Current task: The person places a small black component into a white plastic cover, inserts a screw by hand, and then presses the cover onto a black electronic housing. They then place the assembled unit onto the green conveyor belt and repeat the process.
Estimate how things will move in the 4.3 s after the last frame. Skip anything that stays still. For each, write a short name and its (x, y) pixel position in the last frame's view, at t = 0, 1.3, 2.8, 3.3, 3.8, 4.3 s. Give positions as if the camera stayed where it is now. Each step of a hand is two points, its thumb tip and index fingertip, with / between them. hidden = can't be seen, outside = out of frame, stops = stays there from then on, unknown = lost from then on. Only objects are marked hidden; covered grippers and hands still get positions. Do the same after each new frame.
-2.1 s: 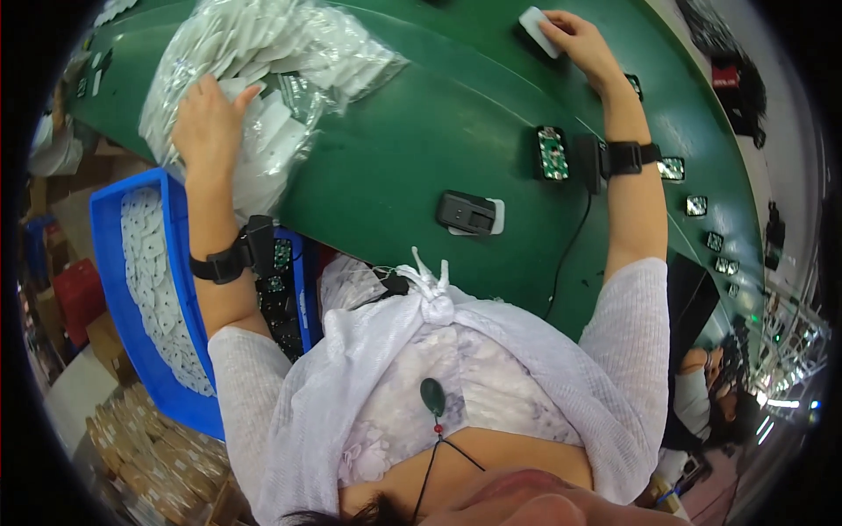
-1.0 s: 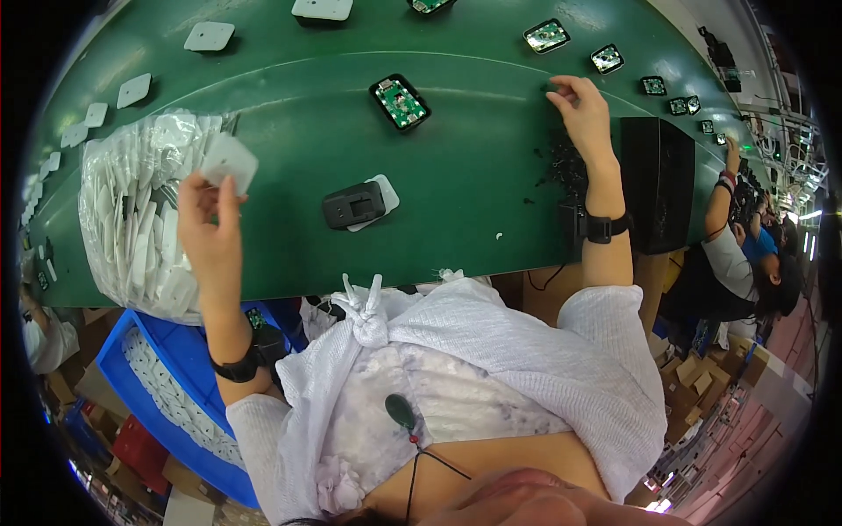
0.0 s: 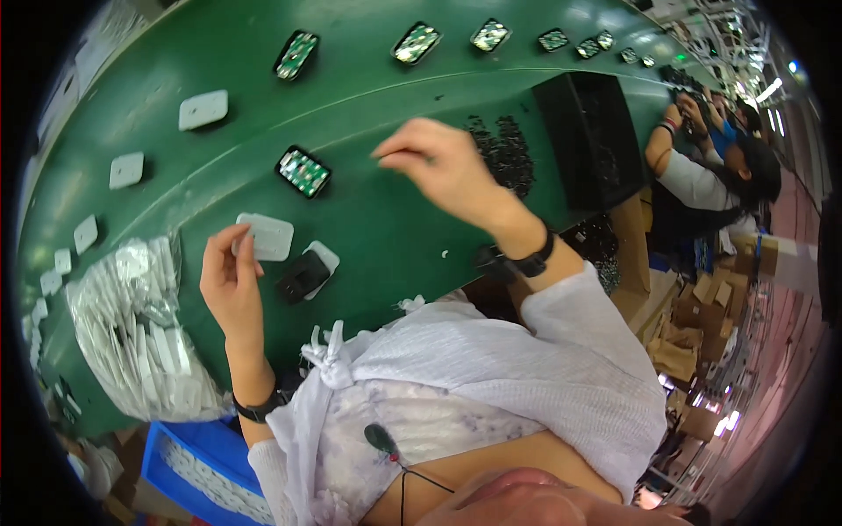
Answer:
white plastic cover: (264, 237) (273, 225) (278, 225) (246, 214) (243, 201) (244, 221)
black housing with circuit board: (296, 54) (296, 54) (296, 54) (271, 56) (251, 153) (224, 215)
small black component: hidden (265, 238) (266, 238) (235, 209) (239, 202) hidden
left hand: (246, 238)/(246, 225) (266, 249)/(264, 237) (257, 251)/(262, 240) (221, 199)/(216, 191) (239, 229)/(211, 204) (221, 241)/(205, 211)
right hand: (392, 160)/(385, 150) (278, 232)/(283, 225) (277, 240)/(281, 220) (288, 60)/(269, 39) (262, 151)/(255, 129) (246, 207)/(213, 197)

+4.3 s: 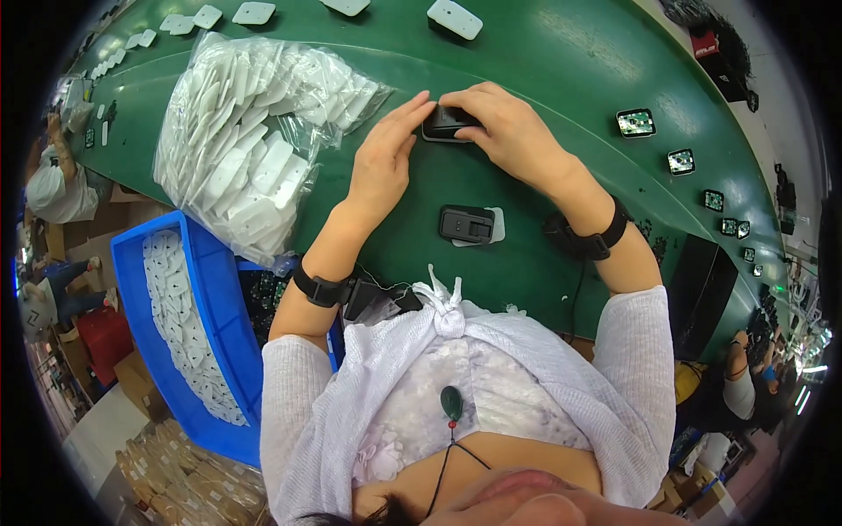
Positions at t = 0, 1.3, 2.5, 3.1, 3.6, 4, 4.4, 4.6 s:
white plastic cover: (445, 139) (470, 106) (542, 43) (508, 32) (481, 26) stops
black housing with circuit board: (451, 122) (466, 85) (535, 49) (500, 42) (474, 38) stops
white plastic cover: hidden hidden hidden (314, 139) (420, 157) (411, 158) (443, 163) (482, 175)
left hand: (411, 136)/(428, 101) (455, 126)/(457, 115) (286, 188)/(280, 156) (301, 147)/(302, 136) (406, 162)/(414, 151) (404, 167)/(408, 152) (431, 170)/(434, 143) (466, 183)/(471, 161)
right hand: (462, 132)/(447, 99) (464, 111)/(470, 73) (537, 29)/(533, 25) (529, 214)/(527, 194) (644, 213)/(649, 207) (652, 210)/(658, 205) (632, 213)/(637, 210) (626, 199)/(628, 196)

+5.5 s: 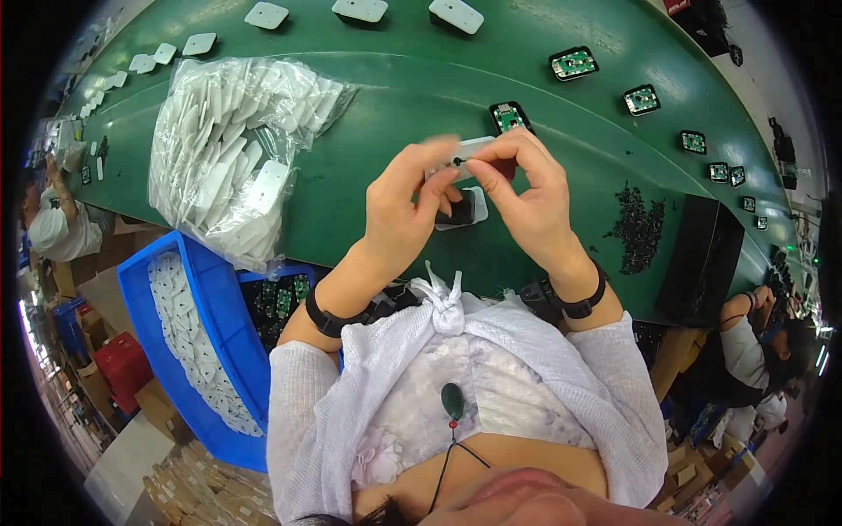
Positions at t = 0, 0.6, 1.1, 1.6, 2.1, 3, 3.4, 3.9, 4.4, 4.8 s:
white plastic cover: (463, 158) (457, 156) (459, 163) (414, 127) (413, 118) (396, 145) (392, 139) (386, 130) (394, 62) (501, 26)
black housing with circuit board: (574, 63) (574, 63) (574, 63) (561, 58) (496, 44) (410, 128) (414, 123) (399, 98) (424, 28) (501, 37)
small black component: (458, 162) (449, 164) (422, 141) (401, 125) (408, 120) hidden hidden hidden hidden hidden
left hand: (445, 172)/(456, 151) (445, 171)/(445, 165) (443, 171)/(444, 168) (385, 116)/(386, 114) (421, 127)/(396, 92) (384, 147)/(407, 111) (404, 155)/(413, 115) (423, 129)/(422, 120) (328, 121)/(320, 107) (238, 168)/(227, 157)
right hand: (473, 165)/(478, 158) (458, 167)/(468, 164) (460, 170)/(475, 154) (544, 76)/(547, 57) (507, 62)/(514, 34) (445, 134)/(422, 109) (450, 131)/(425, 105) (430, 116)/(423, 75) (478, 44)/(479, 16) (517, 20)/(516, 10)

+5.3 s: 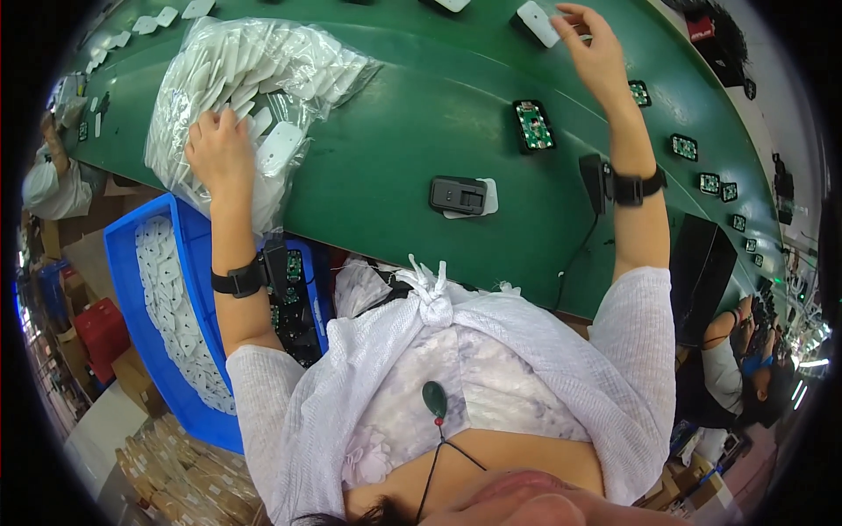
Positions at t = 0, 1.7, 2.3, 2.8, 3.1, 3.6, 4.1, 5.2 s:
white plastic cover: (488, 199) (488, 199) (480, 196) (489, 128) (481, 120) (469, 120) (474, 139) (456, 112)
black housing with circuit board: (533, 125) (533, 125) (533, 125) (533, 125) (533, 125) (533, 125) (533, 125) (557, 150)
small black component: hidden hidden hidden (495, 144) (477, 129) (458, 133) hidden (451, 108)
left hand: (241, 121)/(229, 117) (415, 178)/(412, 151) (458, 197)/(479, 170) (471, 126)/(469, 126) (454, 129)/(462, 122) (456, 137)/(454, 128) (457, 144)/(456, 142) (454, 136)/(449, 91)
right hand: (556, 24)/(561, 13) (625, 197)/(630, 199) (599, 177)/(602, 176) (509, 155)/(514, 148) (491, 138)/(500, 134) (466, 138)/(474, 139) (467, 150)/(485, 130) (569, 134)/(555, 120)

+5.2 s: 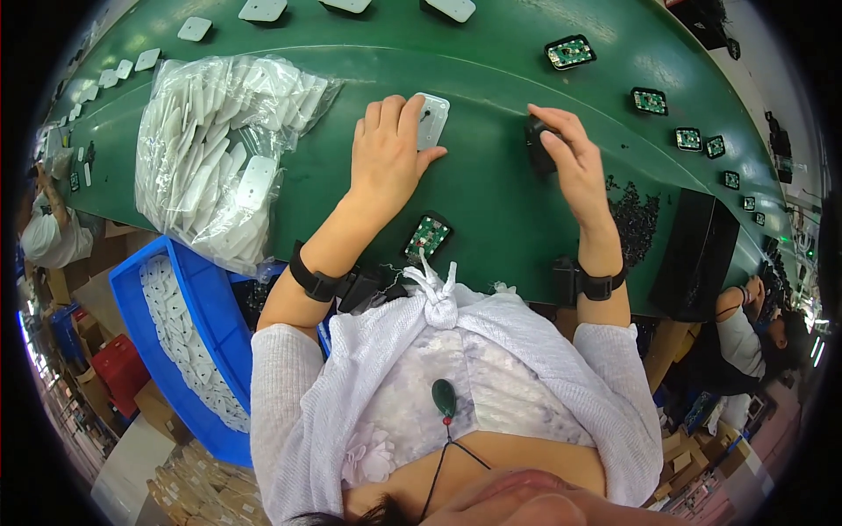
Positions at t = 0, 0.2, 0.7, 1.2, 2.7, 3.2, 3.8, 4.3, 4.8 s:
white plastic cover: (429, 122) (444, 126) (458, 139) (449, 139) (457, 101) (466, 41) (472, 20) (433, 15) (433, 15)
black housing with circuit board: (539, 145) (531, 146) (564, 130) (479, 139) (451, 75) (453, 24) (466, 33) (429, 30) (429, 30)
white plastic cover: hidden hidden hidden hidden hidden hidden (264, 180) (237, 161) (332, 136)
small black component: (426, 116) (449, 127) (464, 140) hidden hidden hidden hidden hidden hidden
left hand: (434, 143)/(421, 99) (424, 144)/(430, 101) (432, 148)/(453, 111) (429, 150)/(446, 104) (447, 118)/(447, 117) (283, 123)/(277, 114) (263, 209)/(253, 170) (241, 164)/(232, 146) (319, 141)/(321, 112)
right hand: (550, 126)/(534, 113) (531, 125)/(526, 126) (572, 82)/(586, 87) (498, 158)/(493, 125) (453, 103)/(452, 65) (465, 33)/(463, 12) (480, 9)/outside (648, 122)/(651, 107) (622, 171)/(628, 162)

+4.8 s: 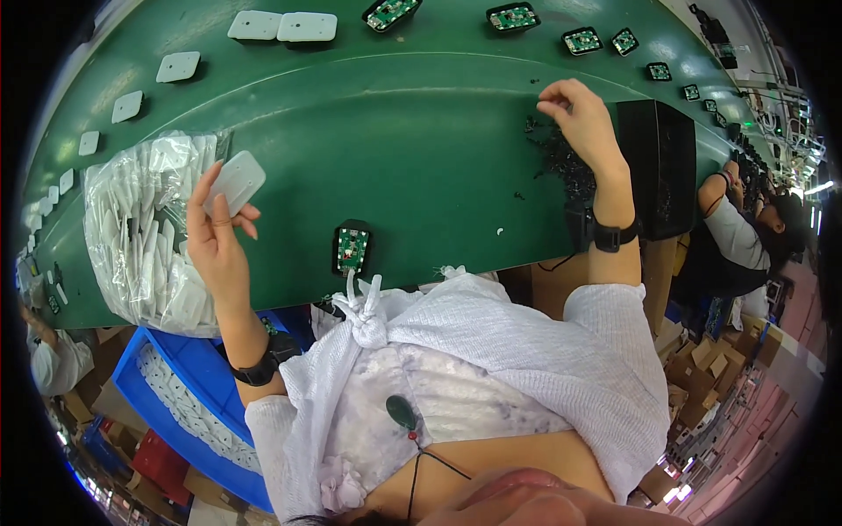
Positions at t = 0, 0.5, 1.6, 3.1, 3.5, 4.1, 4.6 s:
white plastic cover: (234, 184) (308, 166) (327, 155) (337, 159) (309, 146) (316, 134) (326, 148)
black housing with circuit board: (391, 12) (391, 12) (391, 12) (391, 12) (326, 17) (399, 86) (323, 134)
small black component: hidden hidden (321, 151) hidden (301, 144) (313, 130) hidden
left hand: (223, 194)/(218, 166) (297, 176)/(294, 149) (321, 161)/(324, 148) (321, 172)/(323, 175) (279, 139)/(282, 136) (328, 163)/(300, 127) (305, 162)/(301, 116)
right hand: (545, 107)/(548, 96) (523, 111)/(529, 110) (340, 150)/(339, 140) (336, 171)/(347, 154) (346, 37)/(342, 7) (420, 87)/(419, 67) (372, 132)/(348, 105)

